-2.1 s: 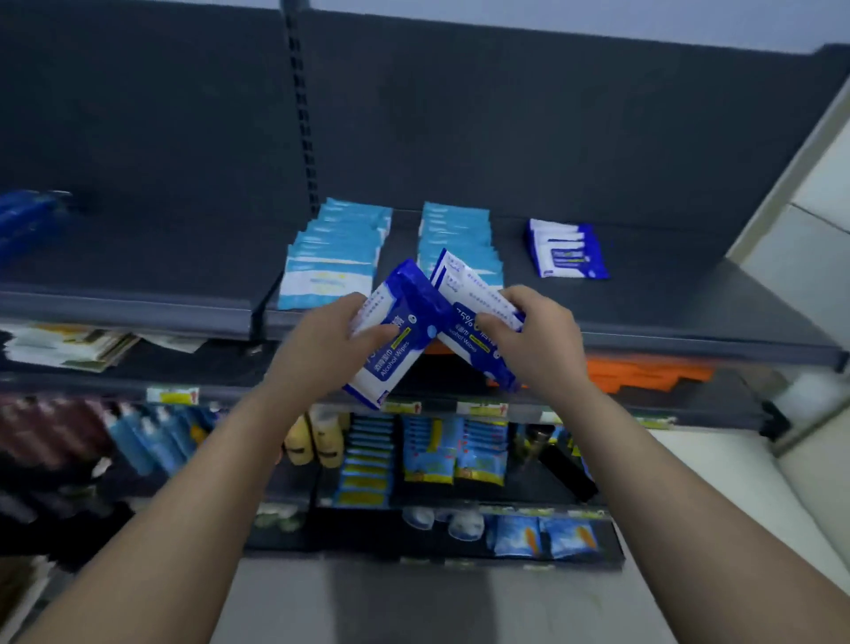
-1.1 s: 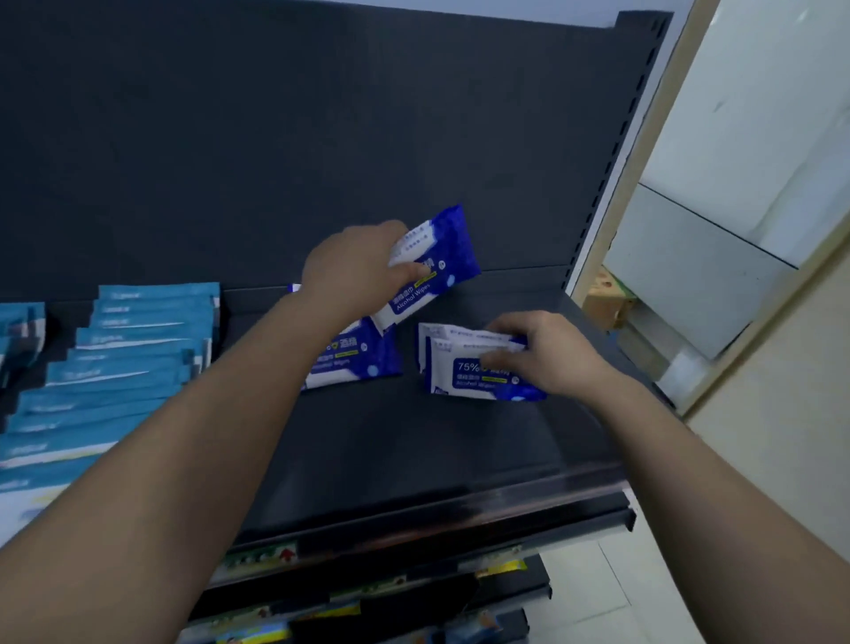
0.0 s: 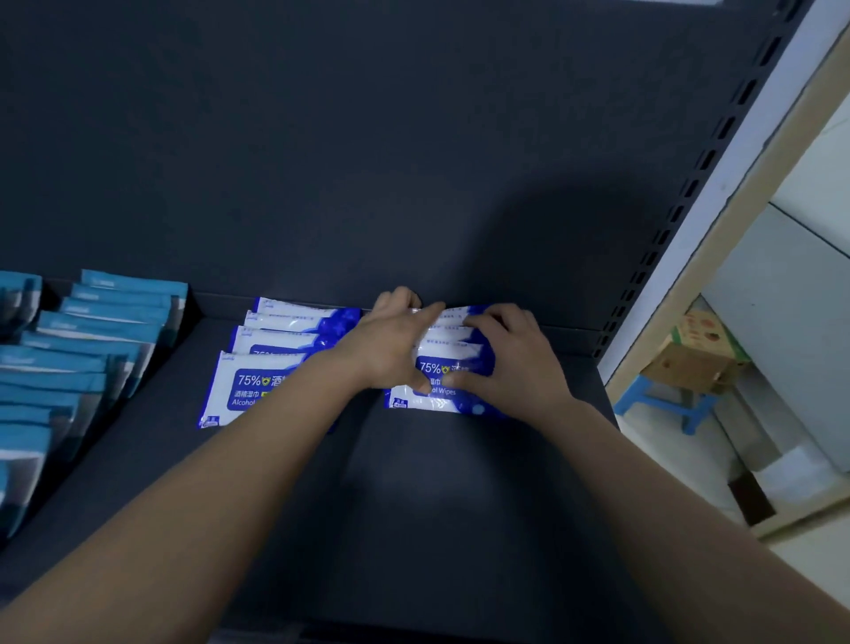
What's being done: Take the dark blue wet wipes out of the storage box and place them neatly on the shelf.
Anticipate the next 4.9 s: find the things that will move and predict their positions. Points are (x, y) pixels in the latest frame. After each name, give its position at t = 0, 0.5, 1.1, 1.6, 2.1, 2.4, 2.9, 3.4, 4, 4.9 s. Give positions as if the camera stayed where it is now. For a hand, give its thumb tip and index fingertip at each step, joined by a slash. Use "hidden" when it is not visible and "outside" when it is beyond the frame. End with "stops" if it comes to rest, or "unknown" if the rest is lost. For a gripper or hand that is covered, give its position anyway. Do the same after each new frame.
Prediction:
dark blue wet wipe packs: (449, 323) (447, 329) (441, 341) (443, 352) hidden hidden hidden hidden hidden hidden
dark blue wet wipe packs: (442, 376) (443, 383) (444, 396) (457, 406) hidden hidden hidden hidden hidden hidden
left hand: (433, 388)/(444, 301) (430, 395)/(409, 310) (425, 398)/(408, 315) (160, 412)/(132, 378) outside unknown
right hand: (444, 378)/(467, 323) (444, 395)/(470, 328) (452, 377)/(471, 340) (257, 391)/(261, 348) outside outside unknown

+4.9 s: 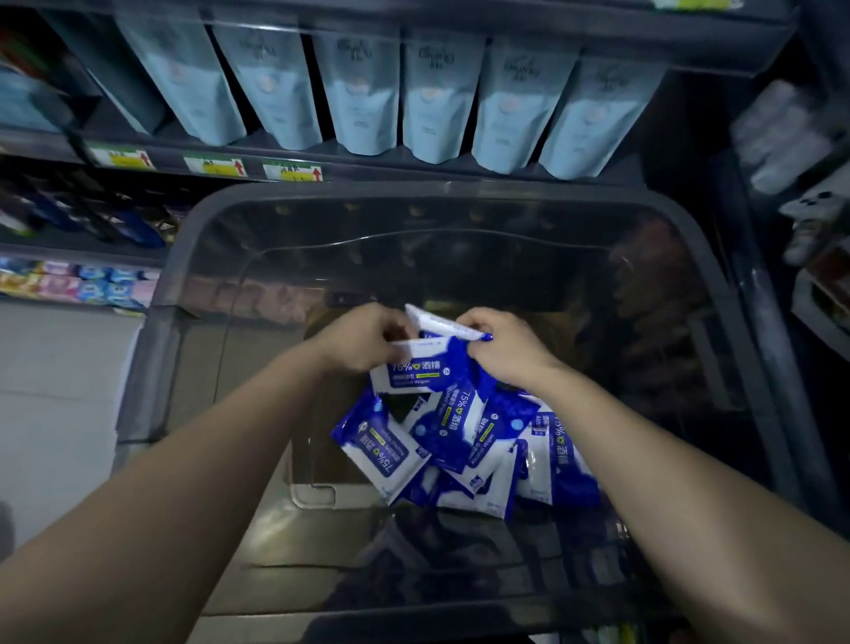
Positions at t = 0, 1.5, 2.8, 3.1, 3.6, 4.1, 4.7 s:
dark blue wet wipe packs: hidden (451, 369) (493, 347) (644, 410) outside hidden hidden
dark blue wet wipe packs: (446, 325) (521, 347) (651, 357) outside hidden hidden hidden
left hand: (405, 356)/(415, 349) (448, 405)/(486, 398) (496, 317)/(496, 312) (659, 374)/(629, 356) outside unknown
right hand: (473, 342)/(452, 332) (526, 338)/(538, 333) (653, 341)/(669, 324) outside unknown

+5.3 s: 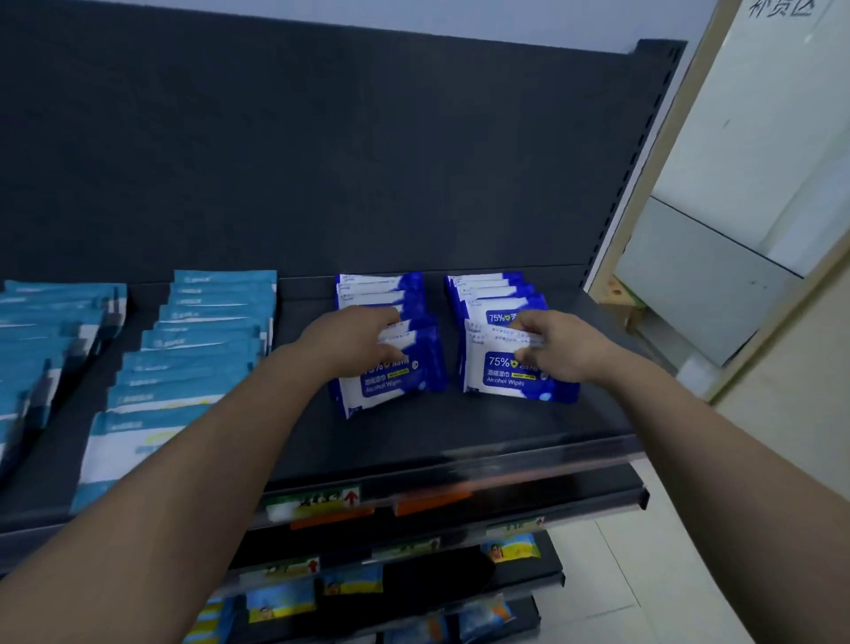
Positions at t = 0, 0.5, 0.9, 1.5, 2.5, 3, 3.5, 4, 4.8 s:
dark blue wet wipe packs: (390, 369) (414, 350) (410, 348) (400, 351) hidden hidden hidden hidden hidden
dark blue wet wipe packs: (518, 367) (531, 345) (536, 331) (553, 346) hidden hidden hidden hidden hidden
left hand: (403, 352)/(393, 333) (412, 342)/(412, 304) (414, 373)/(420, 317) (295, 388)/(280, 358) unknown
right hand: (515, 354)/(513, 343) (500, 367)/(502, 304) (507, 355)/(491, 301) (388, 363)/(378, 326) unknown

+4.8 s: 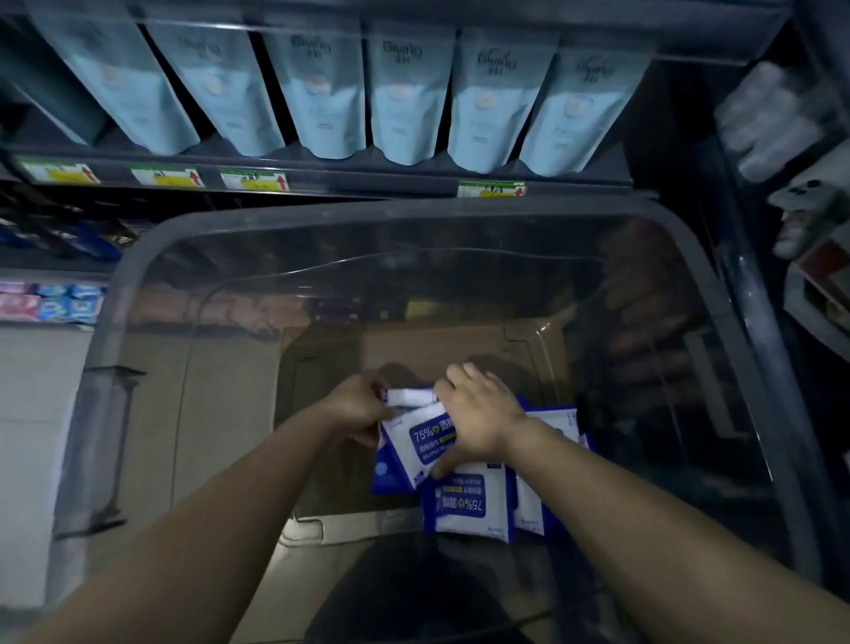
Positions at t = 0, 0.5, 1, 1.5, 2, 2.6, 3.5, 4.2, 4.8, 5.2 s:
dark blue wet wipe packs: (425, 438) (462, 378) (496, 381) (527, 369) (521, 374) (500, 395) (660, 403) outside hidden hidden
dark blue wet wipe packs: hidden (399, 497) (399, 511) (489, 498) (409, 494) (372, 489) (502, 440) hidden hidden hidden
left hand: (399, 413)/(395, 398) (411, 371)/(429, 348) (409, 495)/(419, 462) (483, 485)/(497, 445) (439, 471)/(446, 431) (385, 432)/(395, 424) (469, 394)/(452, 382) outside unknown
right hand: (429, 467)/(435, 392) (453, 364)/(493, 364) (488, 358)/(505, 345) (521, 349)/(538, 339) (509, 357)/(529, 346) (482, 378)/(499, 357) (650, 391)/(689, 366) unknown

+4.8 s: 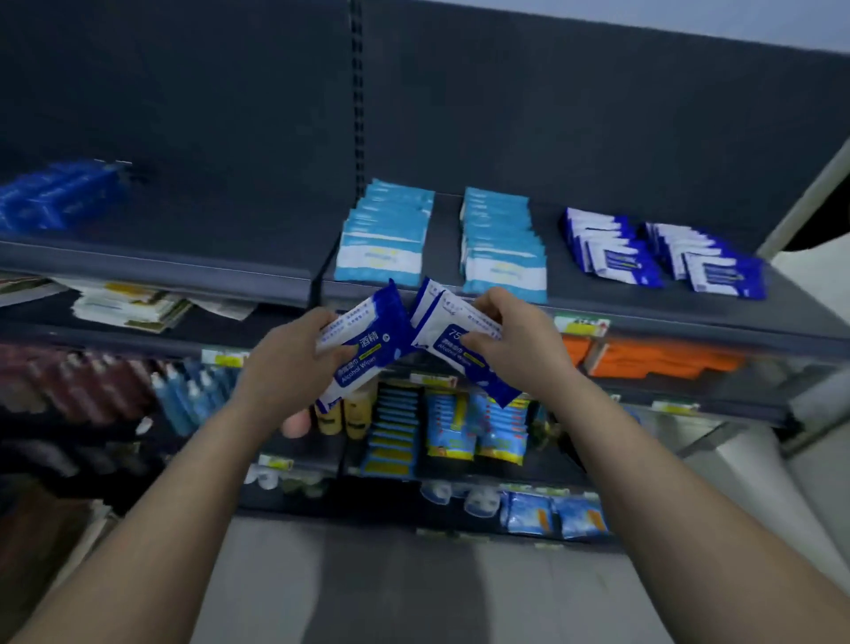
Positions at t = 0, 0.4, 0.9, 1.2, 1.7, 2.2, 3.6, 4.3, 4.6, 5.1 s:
dark blue wet wipe packs: (464, 341) (631, 323) (723, 270) (742, 281) (736, 292) (747, 287) hidden hidden hidden hidden
dark blue wet wipe packs: (364, 345) (539, 307) (637, 259) (638, 271) (644, 284) (649, 281) hidden hidden hidden hidden
left hand: (349, 342)/(341, 333) (538, 302)/(522, 292) (637, 255)/(625, 246) (645, 262)/(634, 244) (652, 279)/(643, 250) (643, 273)/(637, 247) outside outside outside outside
right hand: (460, 331)/(474, 315) (632, 315)/(648, 304) (726, 259)/(727, 249) (744, 265)/(734, 255) (722, 286)/(706, 252) (708, 265)/(698, 238) (115, 511)/(79, 475) outside outside outside

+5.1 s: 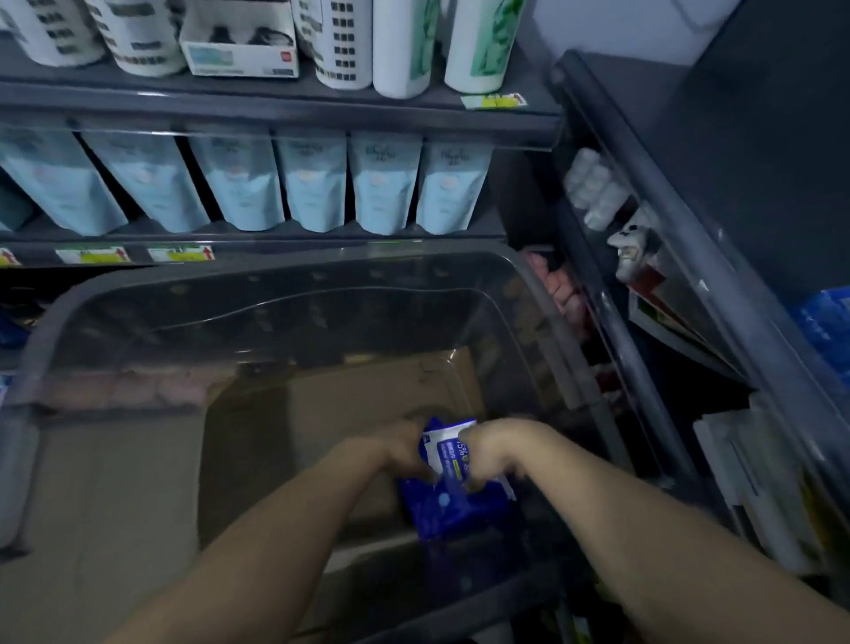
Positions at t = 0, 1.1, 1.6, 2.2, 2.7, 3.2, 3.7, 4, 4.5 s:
dark blue wet wipe packs: (452, 454) (399, 400) (417, 420) (436, 373) (436, 379) (471, 343) (678, 495) outside hidden
dark blue wet wipe packs: (456, 505) (456, 505) (456, 505) (445, 498) (425, 500) (383, 385) (504, 398) (654, 513) outside
dark blue wet wipe pack: hidden (371, 446) (370, 444) (382, 419) (382, 419) (382, 419) (382, 419) (382, 419) hidden
left hand: (434, 481)/(430, 444) (344, 442)/(344, 435) (359, 440)/(354, 434) (449, 448)/(433, 423) (413, 482)/(413, 459) (388, 377)/(382, 378) (502, 430)/(513, 408) (687, 612)/(722, 564) unknown
right hand: (468, 492)/(473, 470) (409, 391)/(412, 390) (418, 409)/(420, 410) (435, 365)/(443, 358) (429, 368)/(442, 359) (472, 343)/(490, 324) (669, 503)/(701, 471) outside unknown

